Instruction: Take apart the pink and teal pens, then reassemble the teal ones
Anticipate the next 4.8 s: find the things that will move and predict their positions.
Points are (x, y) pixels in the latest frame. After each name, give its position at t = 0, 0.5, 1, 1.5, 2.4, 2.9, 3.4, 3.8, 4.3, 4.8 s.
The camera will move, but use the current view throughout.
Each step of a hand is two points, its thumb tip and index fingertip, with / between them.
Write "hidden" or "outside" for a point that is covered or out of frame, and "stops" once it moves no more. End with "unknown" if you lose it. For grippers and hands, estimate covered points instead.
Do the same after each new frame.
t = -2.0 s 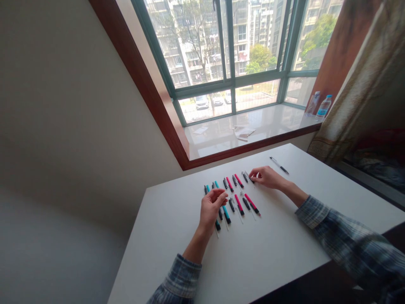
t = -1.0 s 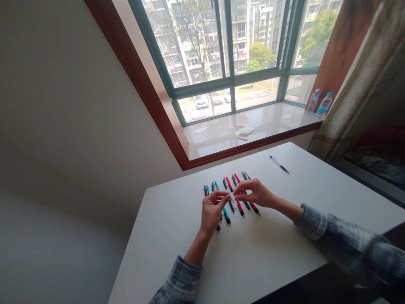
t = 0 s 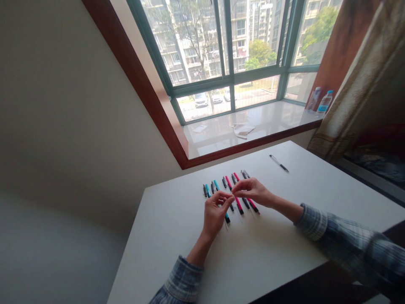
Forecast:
clear and black pen barrel: (279, 164) (279, 164) (279, 164) (279, 164) (251, 170) (241, 182) (239, 184) (237, 186) (237, 196) (240, 197)
small clear pen tip: (233, 193) (239, 179) (245, 172) hidden hidden hidden hidden hidden hidden hidden
left hand: (235, 196)/(234, 199) (234, 195)/(233, 197) (232, 196)/(233, 197) (232, 197)/(234, 198) (230, 198)/(231, 195) (232, 198)/(229, 196) (227, 194)/(228, 199) (223, 192)/(224, 205) (223, 192)/(222, 209) (226, 193)/(225, 211)
right hand: (235, 195)/(232, 193) (241, 179)/(241, 179) (248, 174)/(245, 174) (250, 168)/(246, 169) (250, 168)/(247, 161) (242, 182)/(243, 180) (242, 178)/(244, 183) (241, 184)/(244, 185) (238, 193)/(234, 199) (237, 205)/(236, 202)

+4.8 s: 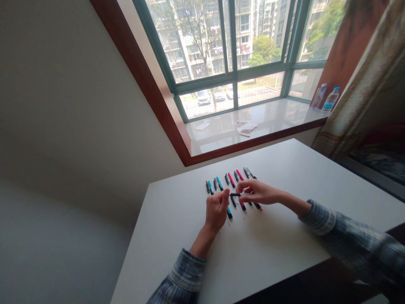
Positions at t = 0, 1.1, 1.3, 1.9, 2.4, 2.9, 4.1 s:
clear and black pen barrel: (242, 194) (249, 187) (249, 186) (256, 171) (256, 179) (256, 180) (239, 197)
small clear pen tip: hidden (236, 195) (236, 195) (250, 176) (252, 183) (252, 184) (255, 185)
left hand: (228, 190)/(227, 207) (239, 197)/(238, 202) (240, 198)/(238, 200) (234, 193)/(233, 193) (233, 193)/(234, 193) (234, 193)/(234, 193) (225, 187)/(230, 186)
right hand: (239, 201)/(238, 199) (239, 197)/(237, 195) (239, 196)/(239, 196) (249, 177)/(251, 177) (253, 185)/(253, 184) (253, 186)/(252, 185) (237, 192)/(233, 205)

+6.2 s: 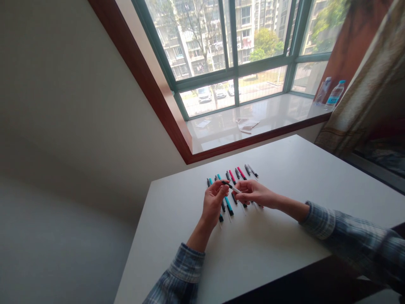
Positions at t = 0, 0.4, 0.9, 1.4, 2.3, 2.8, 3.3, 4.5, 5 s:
clear and black pen barrel: (236, 190) (233, 189) (235, 188) (245, 194) (218, 188) (205, 181) (214, 187) (212, 186) hidden
thin pen refill: hidden hidden hidden hidden hidden hidden hidden (223, 192) (253, 190)
left hand: (228, 186)/(228, 184) (230, 187)/(229, 186) (234, 187)/(231, 186) (243, 194)/(245, 188) (222, 186)/(217, 192) (205, 180)/(204, 179) (221, 186)/(222, 182) (219, 185)/(216, 186) (205, 180)/(205, 181)
right hand: (235, 198)/(235, 197) (235, 194)/(235, 196) (236, 191)/(239, 196) (248, 195)/(247, 209) (225, 190)/(225, 193) (226, 191)/(227, 195) (228, 188)/(228, 198) (224, 195)/(225, 195) (252, 194)/(250, 192)

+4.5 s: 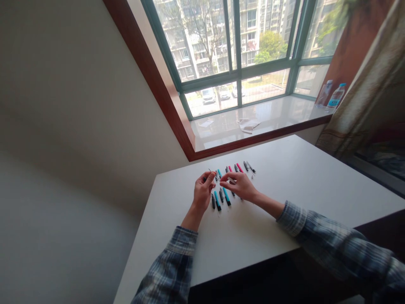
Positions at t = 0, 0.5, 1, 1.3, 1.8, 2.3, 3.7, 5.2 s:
clear and black pen barrel: (209, 175) hidden hidden hidden hidden hidden hidden (227, 190)
thin pen refill: (219, 181) (247, 180) (258, 187) (258, 186) (258, 182) stops
left hand: (216, 174)/(214, 176) (204, 170)/(203, 171) (210, 172)/(210, 174) (211, 173)/(211, 173) (212, 173)/(213, 174) (212, 173)/(213, 175) (212, 173)/(212, 174) (238, 190)/(238, 189)
right hand: (220, 183)/(221, 184) (245, 183)/(243, 182) (268, 195)/(265, 196) (268, 194)/(264, 194) (263, 191)/(261, 192) (263, 189)/(260, 190) (261, 192)/(255, 193) (235, 186)/(237, 186)

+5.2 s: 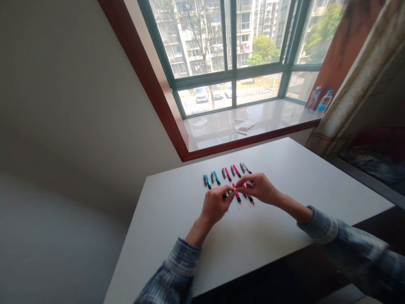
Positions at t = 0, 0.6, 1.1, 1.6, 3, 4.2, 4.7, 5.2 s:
black pen grip section: hidden hidden hidden hidden (235, 187) (252, 177) (254, 183) (253, 186)
left hand: (238, 195)/(237, 193) (235, 193)/(235, 194) (236, 194)/(236, 196) (236, 193)/(236, 196) (239, 190)/(234, 176) (229, 183)/(228, 175) (233, 185)/(232, 176) (232, 185)/(232, 177)
right hand: (236, 191)/(237, 190) (249, 168)/(249, 171) (253, 175)/(254, 177) (252, 175)/(253, 177) (237, 198)/(232, 188) (254, 187)/(251, 175) (256, 191)/(251, 182) (256, 192)/(251, 182)

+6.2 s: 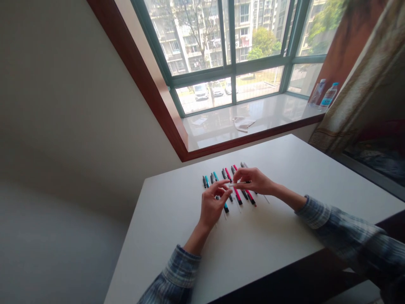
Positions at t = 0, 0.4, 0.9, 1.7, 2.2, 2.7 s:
clear and black pen barrel: (232, 185) (233, 182) (235, 180) (239, 175) (241, 173) (247, 165)
small clear pen piece: hidden hidden (227, 187) (235, 229) (235, 229) hidden
left hand: (233, 190)/(231, 182) (229, 188)/(228, 184) (231, 188)/(228, 185) (217, 180)/(218, 183) (270, 264)/(263, 234) (255, 242)/(259, 247)
right hand: (235, 189)/(234, 184) (237, 183)/(236, 179) (241, 181)/(239, 170) (243, 174)/(243, 170) (245, 173)/(244, 169) (247, 169)/(249, 166)

